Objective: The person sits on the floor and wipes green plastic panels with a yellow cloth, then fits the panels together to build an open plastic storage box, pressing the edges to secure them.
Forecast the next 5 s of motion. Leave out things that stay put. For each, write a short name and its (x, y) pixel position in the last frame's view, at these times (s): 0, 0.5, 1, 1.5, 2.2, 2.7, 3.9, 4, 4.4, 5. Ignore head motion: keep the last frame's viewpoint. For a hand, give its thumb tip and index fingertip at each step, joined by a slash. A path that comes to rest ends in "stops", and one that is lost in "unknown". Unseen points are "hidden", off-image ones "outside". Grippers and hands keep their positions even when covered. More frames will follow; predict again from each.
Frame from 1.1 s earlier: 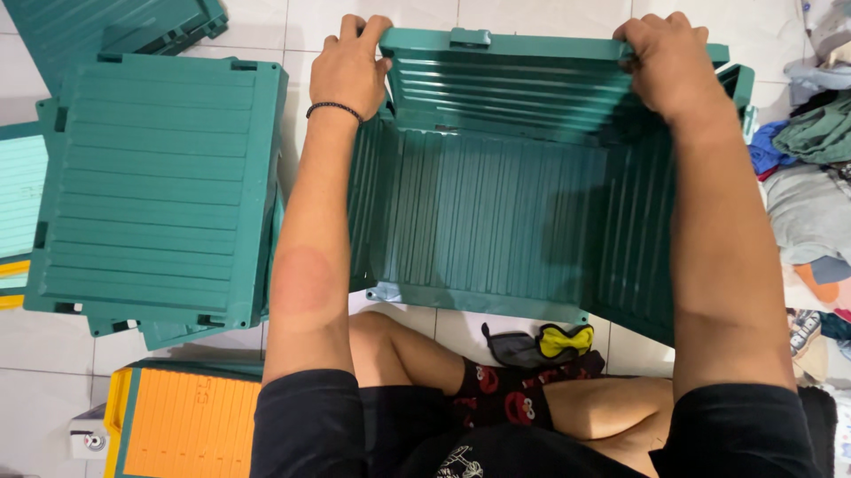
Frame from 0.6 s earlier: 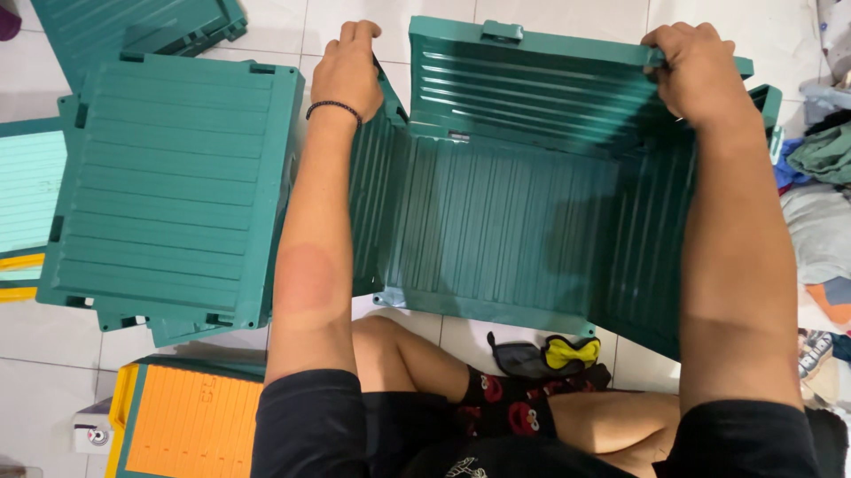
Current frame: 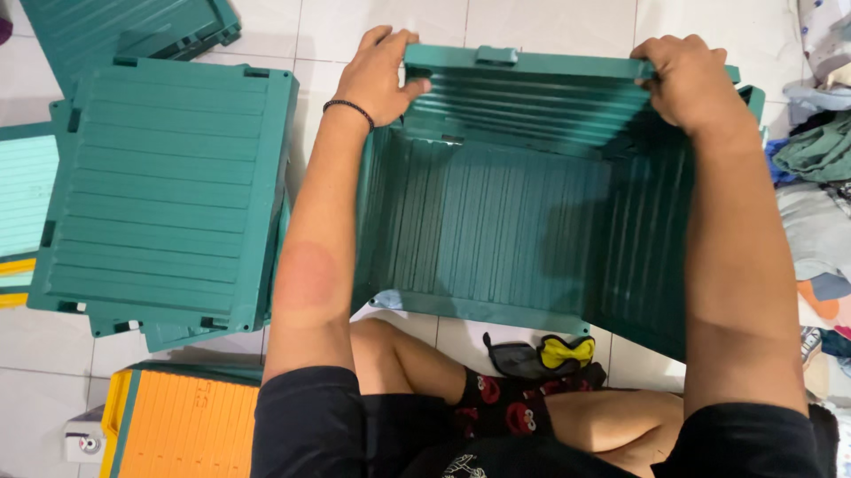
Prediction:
green ribbed wall panel: (545, 97) (550, 105) (550, 106) (553, 107) (542, 102) (530, 110) (547, 108) (551, 107) (542, 103) (544, 100)
left hand: (420, 89)/(414, 41) (405, 79)/(402, 63) (388, 82)/(405, 52) (384, 69)/(401, 51) (384, 76)/(397, 48) (376, 74)/(390, 49) (393, 80)/(409, 49) (389, 76)/(406, 45) (384, 81)/(379, 12) (386, 82)/(383, 28)
right hand: (645, 81)/(638, 66) (477, 145)/(469, 134) (456, 151)/(447, 130) (452, 153)/(444, 133) (514, 166)/(513, 144) (536, 178)/(544, 138) (454, 156)/(456, 152) (453, 154)/(454, 151) (456, 163)/(449, 132) (426, 171)/(416, 159)

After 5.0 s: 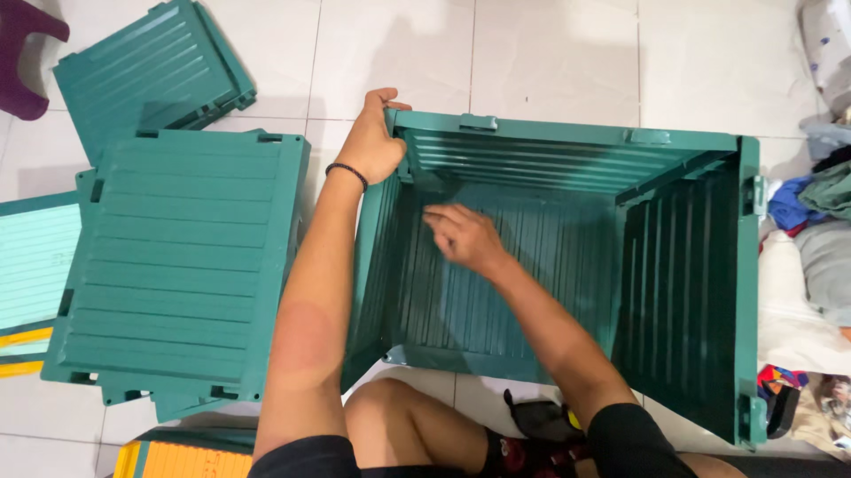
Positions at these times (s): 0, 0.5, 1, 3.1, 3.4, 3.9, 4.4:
green ribbed wall panel: (552, 153) (550, 155) (552, 155) (544, 159) (554, 155) (512, 153) (549, 162)
open green plastic storage box: (512, 271) (513, 275) (509, 275) (521, 275) (543, 276) (542, 278) (532, 291)
left hand: (395, 143)/(390, 93) (398, 145)/(397, 101) (396, 149)/(399, 101) (413, 118)/(412, 106) (562, 143)/(566, 87) (655, 153)/(666, 130) (425, 341)/(418, 315)
right hand: (437, 225)/(426, 214) (424, 132)/(416, 113) (417, 124)/(414, 114) unknown

